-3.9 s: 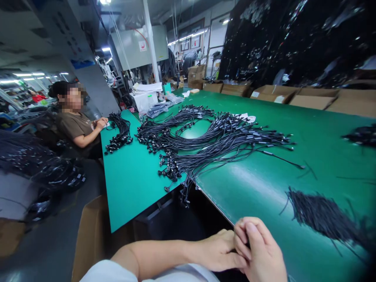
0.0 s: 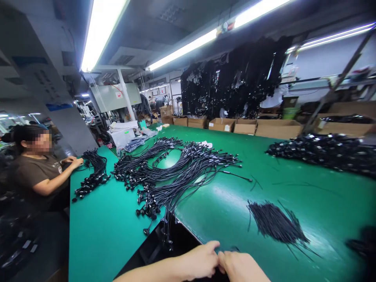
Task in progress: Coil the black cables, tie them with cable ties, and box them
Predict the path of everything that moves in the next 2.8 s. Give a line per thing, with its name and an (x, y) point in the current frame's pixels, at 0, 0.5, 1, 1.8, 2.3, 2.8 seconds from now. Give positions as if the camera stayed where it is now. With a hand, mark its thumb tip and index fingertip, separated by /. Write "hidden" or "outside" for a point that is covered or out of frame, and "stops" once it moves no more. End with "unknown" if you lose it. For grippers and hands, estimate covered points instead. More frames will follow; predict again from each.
coiled black cable: (222, 262) (233, 260) (231, 260) (252, 279) (215, 239) (242, 246)
left hand: (222, 260)/(221, 248) (224, 237)/(238, 258) (230, 257)/(248, 275) (254, 271)/(263, 276) (226, 248)/(222, 239) (184, 242)/(187, 236)

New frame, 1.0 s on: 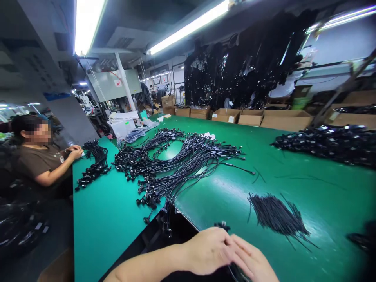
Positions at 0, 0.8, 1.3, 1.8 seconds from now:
coiled black cable: (230, 252) (250, 269) (214, 230) (241, 237)
left hand: (230, 250)/(246, 266) (252, 262)/(261, 266) (226, 240)/(222, 230) (183, 231)/(187, 226)

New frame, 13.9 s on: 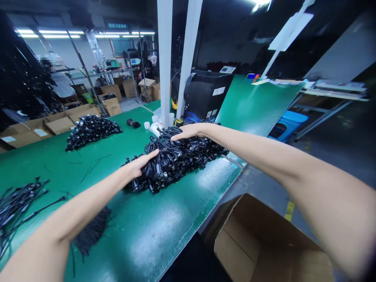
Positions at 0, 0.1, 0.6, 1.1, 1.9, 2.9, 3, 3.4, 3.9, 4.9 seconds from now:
bunch of coiled black cables: (166, 153) (165, 151) (173, 170) (178, 204) (185, 218) hidden hidden outside (294, 263) (232, 259)
left hand: (160, 150)/(162, 158) (159, 154)/(161, 156) (167, 191)/(164, 169) (170, 228)/(160, 176) (176, 238)/(170, 188) unknown
right hand: (169, 140)/(174, 136) (168, 142)/(169, 137) (187, 186)/(178, 153) (199, 229)/(188, 173) (198, 248)/(195, 189) unknown

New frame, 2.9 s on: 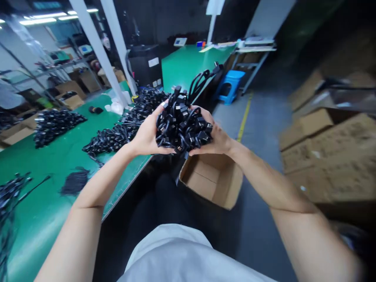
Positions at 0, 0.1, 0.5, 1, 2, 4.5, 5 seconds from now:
bunch of coiled black cables: (183, 125) (195, 142) (220, 162) (219, 161) (200, 185) (194, 185) (194, 183)
left hand: (174, 155)/(169, 102) (187, 163)/(184, 116) (214, 174)/(211, 153) (212, 160)/(214, 164) (200, 178)/(195, 180) (194, 176)/(192, 175) unknown
right hand: (190, 157)/(192, 108) (202, 168)/(207, 123) (227, 179)/(225, 150) (221, 160)/(217, 157) (203, 185)/(202, 185) (194, 178)/(193, 178) (194, 180)/(193, 181)

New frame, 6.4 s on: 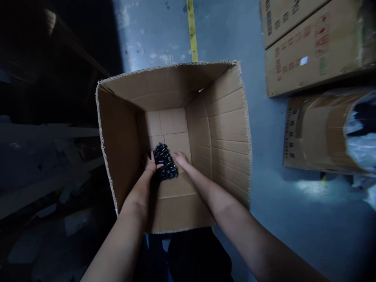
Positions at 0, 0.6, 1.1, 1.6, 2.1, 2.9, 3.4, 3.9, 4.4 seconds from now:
right hand: (170, 155)/(172, 153) (173, 163)/(173, 163) unknown

